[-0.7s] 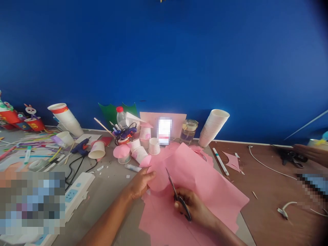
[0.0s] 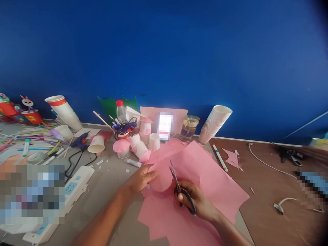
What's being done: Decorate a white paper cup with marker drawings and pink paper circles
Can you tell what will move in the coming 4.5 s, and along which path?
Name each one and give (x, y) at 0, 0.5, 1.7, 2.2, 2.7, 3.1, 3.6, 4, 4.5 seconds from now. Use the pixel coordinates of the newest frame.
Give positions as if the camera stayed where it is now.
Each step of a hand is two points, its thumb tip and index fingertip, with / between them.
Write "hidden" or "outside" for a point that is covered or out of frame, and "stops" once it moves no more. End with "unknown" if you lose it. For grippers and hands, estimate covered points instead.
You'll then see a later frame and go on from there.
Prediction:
black-handled scissors: (178, 187) (181, 193) (176, 179) (175, 175) (171, 175) stops
pink paper circle cutout: (161, 179) (162, 184) (161, 179) (159, 172) (158, 166) stops
large pink paper sheet: (203, 190) (199, 203) (186, 212) (182, 212) (178, 211) (178, 212) stops
right hand: (178, 195)/(179, 198) (183, 203)/(181, 204) (180, 186)/(179, 189) (172, 180)/(168, 179) (169, 181)/(166, 183) (167, 182)/(164, 182) (167, 182)/(164, 183) stops

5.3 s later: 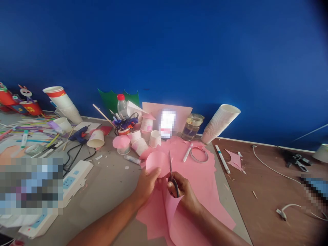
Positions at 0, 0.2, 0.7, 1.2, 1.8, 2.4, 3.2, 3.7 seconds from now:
pink paper circle cutout: (158, 164) (158, 164) (156, 164) (155, 163) (154, 162) (153, 161) stops
left hand: (162, 167)/(159, 181) (160, 167)/(158, 181) (159, 165)/(156, 179) (158, 164)/(157, 177) (157, 163)/(156, 176) (156, 161)/(154, 174) (154, 160)/(153, 171) (152, 159)/(151, 170)

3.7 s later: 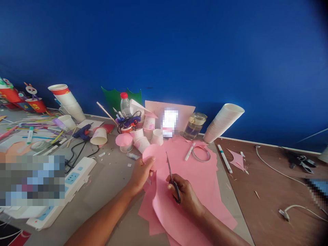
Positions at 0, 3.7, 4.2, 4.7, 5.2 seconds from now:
black-handled scissors: (172, 178) (177, 178) (176, 178) (179, 173) (179, 172)
pink paper circle cutout: (154, 158) hidden hidden (159, 161) (159, 157)
large pink paper sheet: (175, 212) hidden hidden (178, 196) (178, 196)
right hand: (167, 184)/(168, 184) (171, 184)/(175, 184) (171, 183)/(174, 184) (175, 175)/(174, 174) (175, 176)/(175, 171)

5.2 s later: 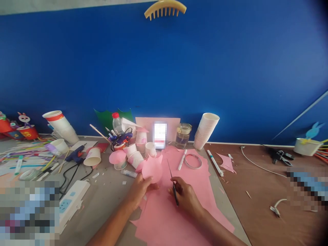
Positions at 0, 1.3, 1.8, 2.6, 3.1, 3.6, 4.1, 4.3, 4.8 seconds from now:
black-handled scissors: (173, 183) (181, 173) (179, 173) (179, 175) (177, 174) (178, 174) (178, 176) (175, 178) (175, 180)
pink paper circle cutout: (152, 170) (170, 173) (167, 177) (168, 181) (167, 186) (168, 190) (158, 173) stops
left hand: (155, 175)/(155, 176) (166, 187)/(165, 184) (165, 191)/(155, 165) (170, 196)/(160, 169) (165, 186)/(159, 172) (166, 184)/(166, 187) (159, 176)/(159, 179) stops
right hand: (170, 188)/(170, 182) (175, 178)/(176, 172) (173, 179)/(174, 174) (174, 183)/(174, 176) (173, 182)/(172, 174) (173, 182)/(173, 173) (176, 180)/(172, 175) (173, 183)/(170, 178) (172, 184)/(170, 179)

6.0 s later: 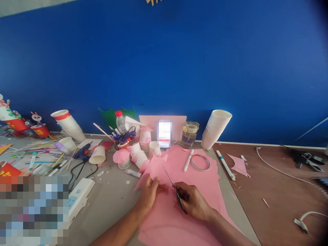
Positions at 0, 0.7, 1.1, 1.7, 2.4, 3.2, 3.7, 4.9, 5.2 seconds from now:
black-handled scissors: (175, 189) (182, 176) (180, 174) (176, 189) (171, 197) (172, 196) (173, 194) (175, 191) (173, 194)
left hand: (161, 177)/(161, 180) (158, 174)/(160, 181) (157, 173)/(156, 179) (156, 171)/(153, 174) (157, 173)/(163, 183) (159, 175)/(166, 187) unknown
right hand: (176, 198)/(172, 193) (183, 186)/(182, 171) (185, 183)/(183, 172) (176, 195)/(171, 188) (175, 202)/(165, 197) (177, 200)/(167, 198) (177, 196)/(167, 197) (176, 199)/(172, 191) (174, 203)/(171, 195)

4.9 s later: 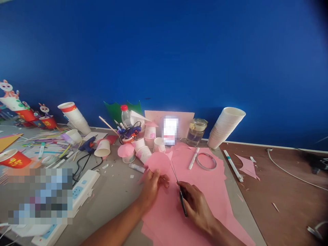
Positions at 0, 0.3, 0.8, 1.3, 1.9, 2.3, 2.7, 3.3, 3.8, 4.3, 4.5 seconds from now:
left hand: (160, 169)/(163, 175) (160, 169)/(161, 179) (165, 174)/(166, 181) (166, 174)/(166, 181) (163, 171)/(163, 178) stops
right hand: (180, 196)/(176, 188) (178, 200)/(175, 192) (179, 201)/(174, 194) (179, 201)/(173, 191) (178, 202)/(171, 192) (177, 201)/(171, 190) (179, 201)/(171, 190) stops

